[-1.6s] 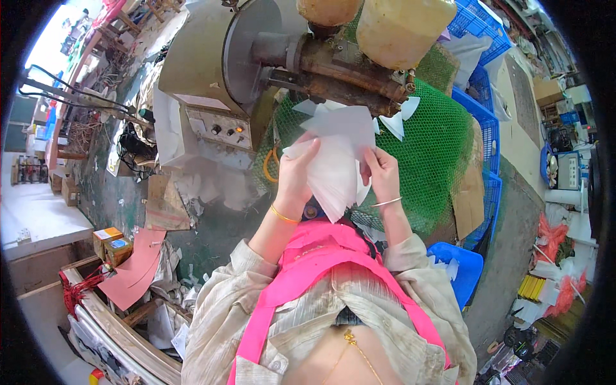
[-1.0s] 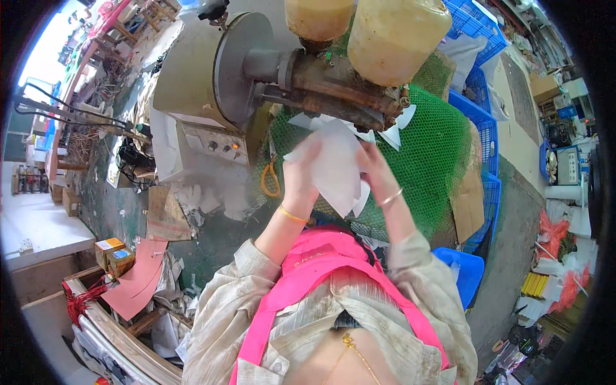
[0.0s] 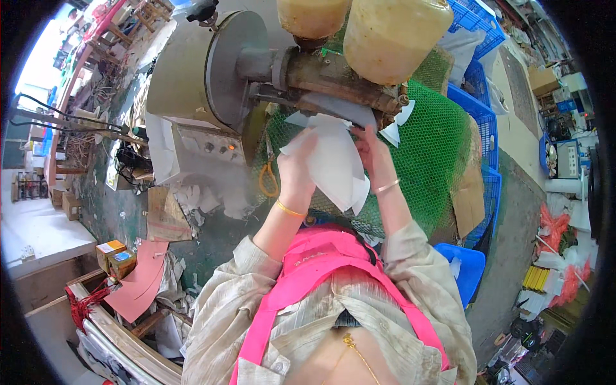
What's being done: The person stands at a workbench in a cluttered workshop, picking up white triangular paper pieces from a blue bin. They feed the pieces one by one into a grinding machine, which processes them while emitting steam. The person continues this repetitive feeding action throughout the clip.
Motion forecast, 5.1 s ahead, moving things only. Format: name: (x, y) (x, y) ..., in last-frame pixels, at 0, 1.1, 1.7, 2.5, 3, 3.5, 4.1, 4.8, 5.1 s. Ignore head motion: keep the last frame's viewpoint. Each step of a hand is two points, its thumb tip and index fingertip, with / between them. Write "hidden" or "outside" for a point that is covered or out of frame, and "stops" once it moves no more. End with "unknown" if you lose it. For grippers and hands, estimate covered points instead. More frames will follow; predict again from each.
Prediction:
left hand: (313, 139)/(314, 130) (318, 142)/(318, 134) (315, 143)/(312, 135) (314, 145)/(314, 137) (317, 147)/(315, 138) (322, 139)/(322, 133) stops
right hand: (363, 130)/(354, 135) (365, 126)/(363, 145) (358, 131)/(355, 140) (356, 153)/(352, 151) (357, 145)/(355, 159) (367, 127)/(363, 144) (364, 124)/(363, 143) (371, 129)/(363, 145) (366, 134)/(359, 153)

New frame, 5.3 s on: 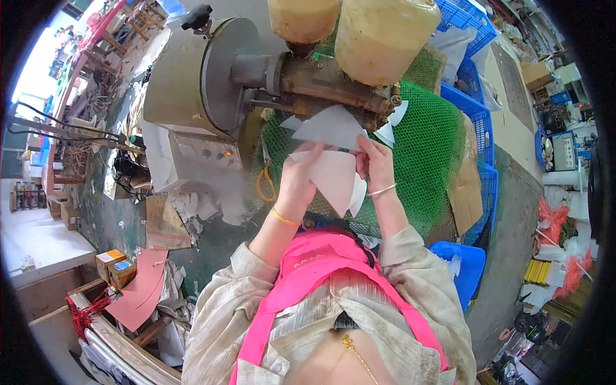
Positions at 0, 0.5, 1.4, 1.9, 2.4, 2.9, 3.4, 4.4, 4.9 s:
stack of white triangular papers: (331, 175) (328, 156) (332, 152) (330, 150) (333, 152) (331, 154) (326, 156) (333, 156) (332, 163)
left hand: (319, 145)/(323, 140) (306, 142)/(302, 130) (311, 140)/(310, 136) (311, 139)/(306, 132) (315, 143)/(312, 134) (310, 153)/(305, 140) (306, 147)/(302, 141) (314, 150)/(312, 146) (313, 149)/(311, 145)
right hand: (363, 135)/(356, 153) (345, 158)/(348, 171) (362, 132)/(355, 143) (357, 134)/(352, 143) (358, 143)/(353, 162) (356, 139)/(349, 157) (345, 157)/(344, 162) (358, 128)/(347, 135) (360, 143)/(355, 156)

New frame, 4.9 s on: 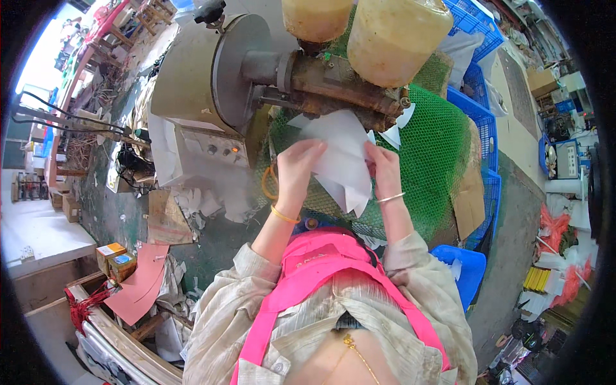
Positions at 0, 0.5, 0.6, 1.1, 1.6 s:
stack of white triangular papers: (339, 164) (339, 150) (339, 149) (318, 168) (341, 129)
left hand: (321, 148)/(319, 145) (322, 150)/(322, 147) (322, 149)/(324, 148) (299, 148)/(297, 154) (305, 134)/(307, 133)
right hand: (367, 144)/(362, 157) (359, 156)/(358, 164) (360, 154)/(358, 165) (373, 132)/(361, 153) (370, 142)/(364, 162)

